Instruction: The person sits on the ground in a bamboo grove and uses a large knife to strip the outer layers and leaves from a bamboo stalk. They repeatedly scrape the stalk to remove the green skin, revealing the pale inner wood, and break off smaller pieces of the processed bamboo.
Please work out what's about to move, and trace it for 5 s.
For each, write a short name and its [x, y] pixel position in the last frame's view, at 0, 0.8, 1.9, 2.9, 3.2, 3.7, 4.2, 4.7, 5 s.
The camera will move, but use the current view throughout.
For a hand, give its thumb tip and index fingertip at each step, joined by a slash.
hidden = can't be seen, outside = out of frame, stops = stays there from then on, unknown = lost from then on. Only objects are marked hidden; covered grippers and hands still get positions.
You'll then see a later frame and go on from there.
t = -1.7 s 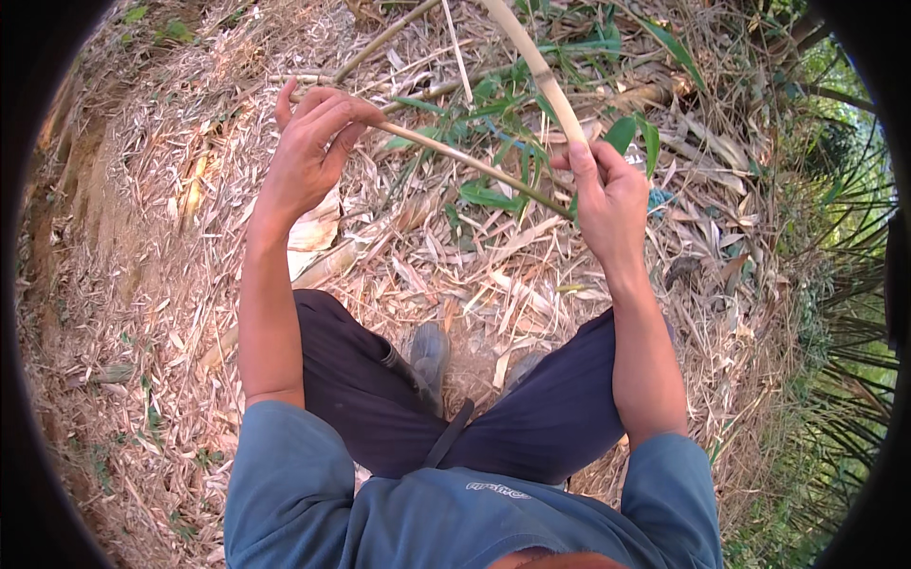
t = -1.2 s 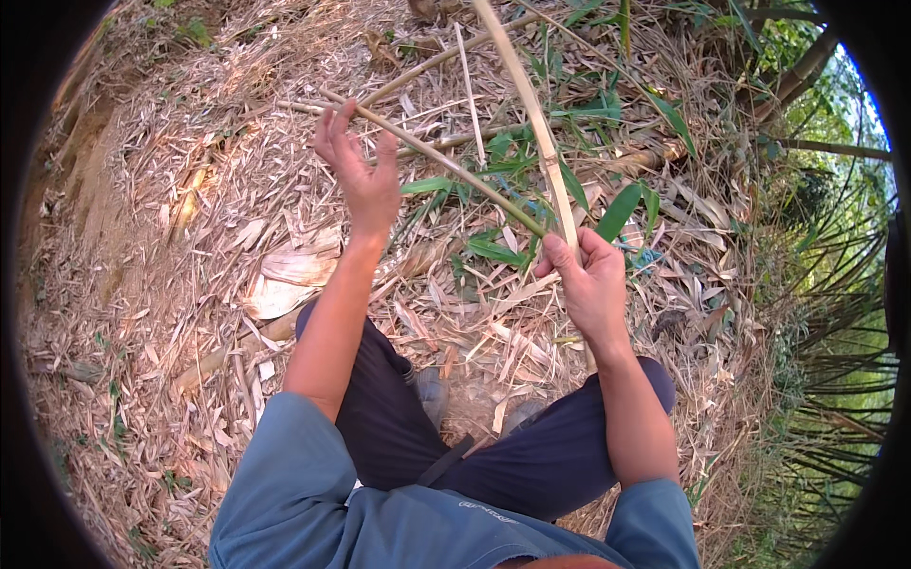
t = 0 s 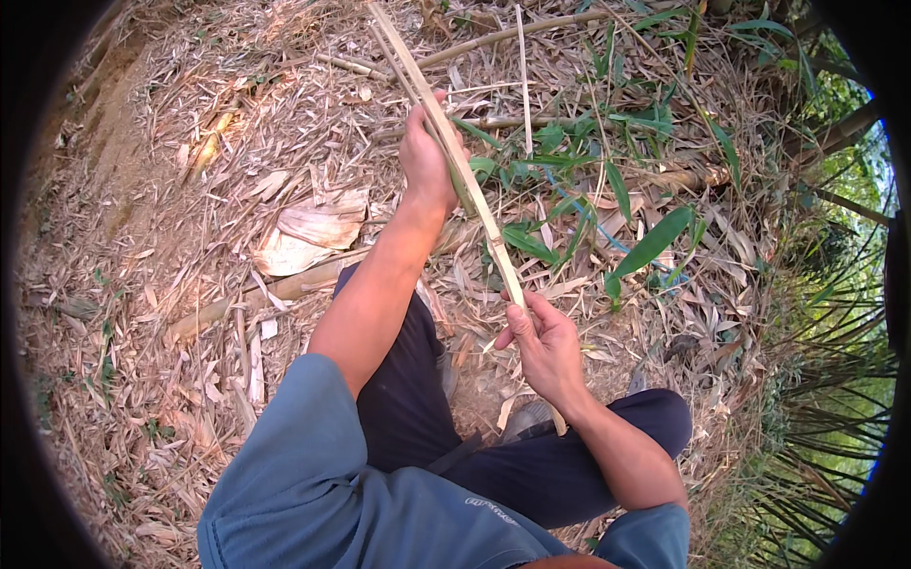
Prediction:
thin greenish bamboo stick: [426, 121] [453, 148] hidden [448, 152] [445, 130] [516, 140] [619, 214] [541, 224] [539, 260]
pale flat bamboo strip: [477, 196] [493, 205] [493, 200] [507, 238] [507, 211] [554, 168] [648, 238] [644, 248] [649, 248]
left hand: [426, 105]/[444, 97] [446, 116]/[472, 105] [444, 116]/[475, 104] [453, 111]/[482, 106] [479, 112]/[491, 112] [564, 173]/[561, 170] [606, 274]/[606, 258] [559, 237]/[558, 248] [552, 269]/[538, 275]
right hand: [510, 307]/[505, 295] [520, 302]/[511, 293] [518, 306]/[519, 292] [534, 294]/[501, 292] [531, 292]/[512, 299] [580, 250]/[588, 237] [632, 247]/[638, 235] [650, 244]/[640, 232] [654, 243]/[642, 230]

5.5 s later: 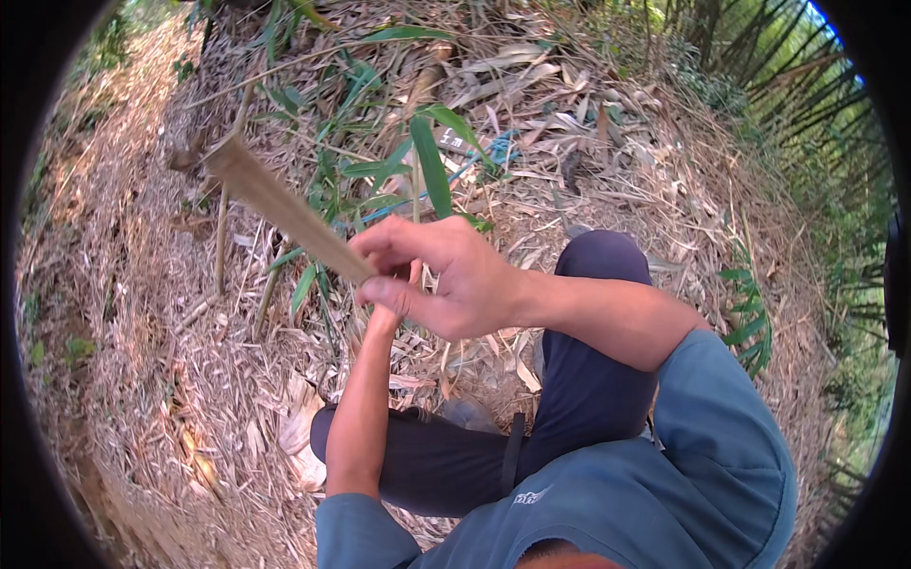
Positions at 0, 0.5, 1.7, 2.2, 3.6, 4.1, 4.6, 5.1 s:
thin greenish bamboo stick: [416, 220] hidden [562, 226] [555, 232] hidden hidden hidden hidden
pale flat bamboo strip: [349, 263] [378, 194] [228, 433] [309, 407] [346, 384] [352, 392] [357, 399] [348, 382]
large knife with perforated blade: hidden hidden hidden [615, 273] [323, 356] [350, 377] [281, 432] [351, 357]
left hand: [433, 258]/[436, 262] [450, 191]/[449, 179] [298, 536]/[306, 537] [348, 435]/[355, 440] [380, 452]/[386, 457] [385, 456]/[390, 459] [383, 451]/[390, 455] [380, 445]/[382, 446]
right hand: [371, 292]/[348, 255] [385, 219]/[363, 175] [607, 196]/[620, 185] [639, 315]/[659, 302] [339, 368]/[346, 350] [362, 382]/[360, 363] [294, 440]/[276, 428] [372, 368]/[383, 356]

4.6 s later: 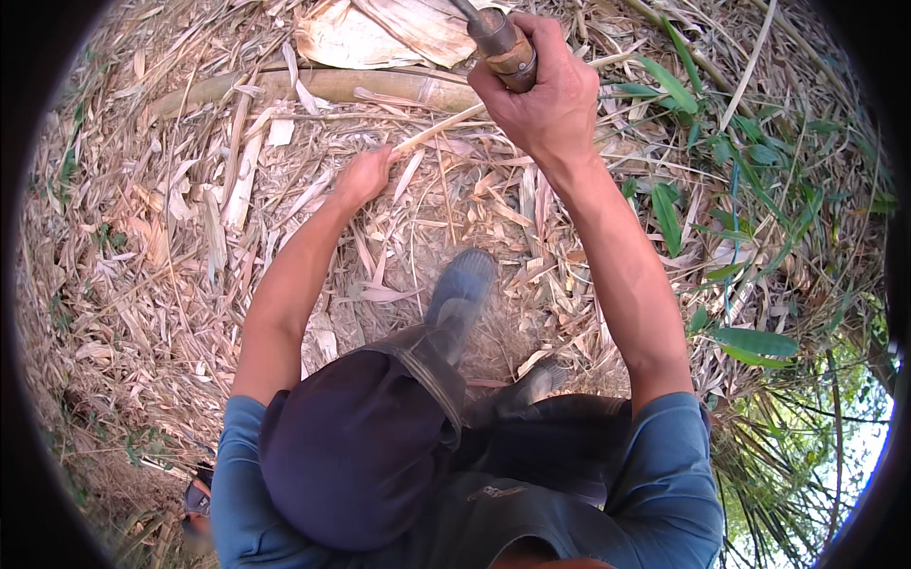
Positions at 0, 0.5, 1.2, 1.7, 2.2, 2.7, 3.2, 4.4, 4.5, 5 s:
pale flat bamboo strip: [477, 110] [509, 104] [513, 106] [513, 106] [531, 107] [528, 114] [478, 115] [533, 199] [530, 198] [522, 196]
large knife with perforated blade: [477, 20] [556, 120] [550, 125] [527, 94] [555, 125] [555, 120] [617, 176] stops
left hand: [395, 153]/[385, 159] [408, 151]/[401, 149] [411, 150]/[400, 152] [413, 160]/[404, 162] [423, 154]/[415, 158] [422, 152]/[414, 157] [359, 182]/[353, 190] [382, 213]/[367, 212] [383, 208]/[365, 209] [384, 208]/[353, 218]
right hand: [474, 59]/[509, 21] [549, 160]/[560, 174] [558, 171]/[575, 166] [529, 140]/[555, 123] [561, 167]/[577, 166] [559, 156]/[574, 161] [611, 216]/[618, 214] [555, 207]/[596, 217] [553, 208]/[592, 218] [536, 200]/[570, 207]

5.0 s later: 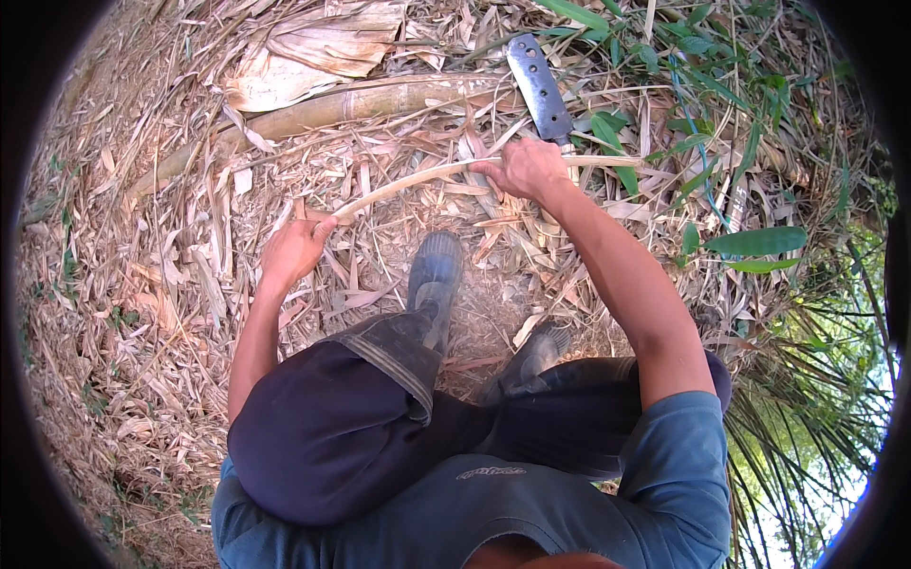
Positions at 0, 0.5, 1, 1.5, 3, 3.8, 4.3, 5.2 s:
pale flat bamboo strip: [458, 168] [442, 179] [431, 182] [425, 191] [467, 2] [529, 167] [546, 132] [488, 155]
left hand: [334, 218]/[316, 236] [330, 237]/[311, 261] [322, 244]/[302, 270] [322, 248]/[299, 276] [409, 182]/[412, 206] [335, 178]/[297, 184] [373, 205]/[352, 223] [439, 164]/[406, 168]
right hand: [471, 167]/[514, 165] [452, 177]/[488, 171] [436, 184]/[471, 175] [426, 190]/[460, 184] [486, 27]/[481, 90] [617, 180]/[649, 169] [669, 181]/[683, 186] [615, 209]/[637, 205]

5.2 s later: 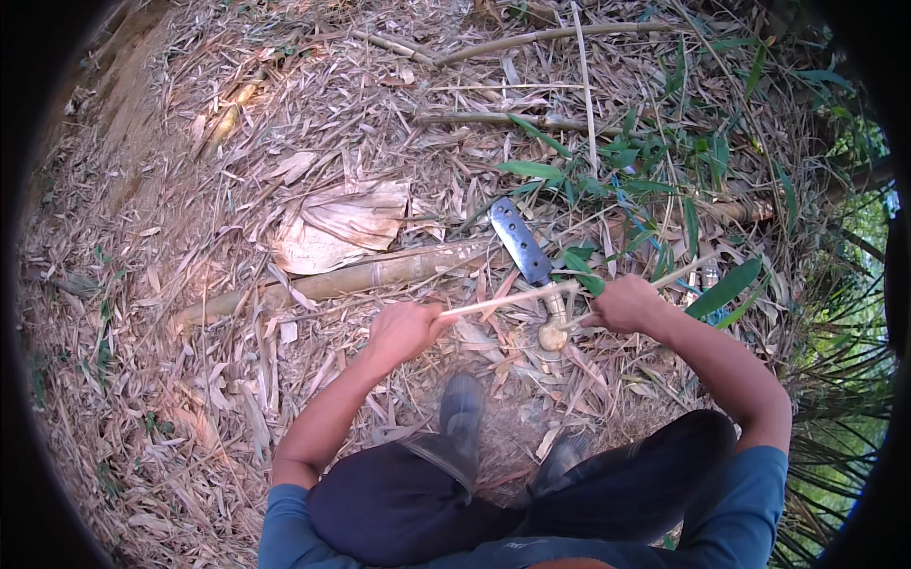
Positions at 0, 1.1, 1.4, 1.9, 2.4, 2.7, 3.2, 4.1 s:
pale flat bamboo strip: [487, 304] [568, 105] [625, 214] [684, 268] [646, 190] [712, 234] [685, 413] [661, 392]
left hand: [452, 316]/[428, 322] [572, 127]/[596, 136] [632, 237]/[643, 240] [617, 221]/[650, 180] [661, 207]/[657, 187] [656, 159]/[660, 163] [637, 202]/[634, 204] [613, 210]/[610, 209]
right hand: [593, 321]/[613, 312] [752, 255]/[733, 247] [658, 284]/[629, 291] [714, 315]/[705, 320] [744, 268]/[722, 261] [701, 275]/[685, 275] [673, 405]/[674, 395] [645, 377]/[644, 377]

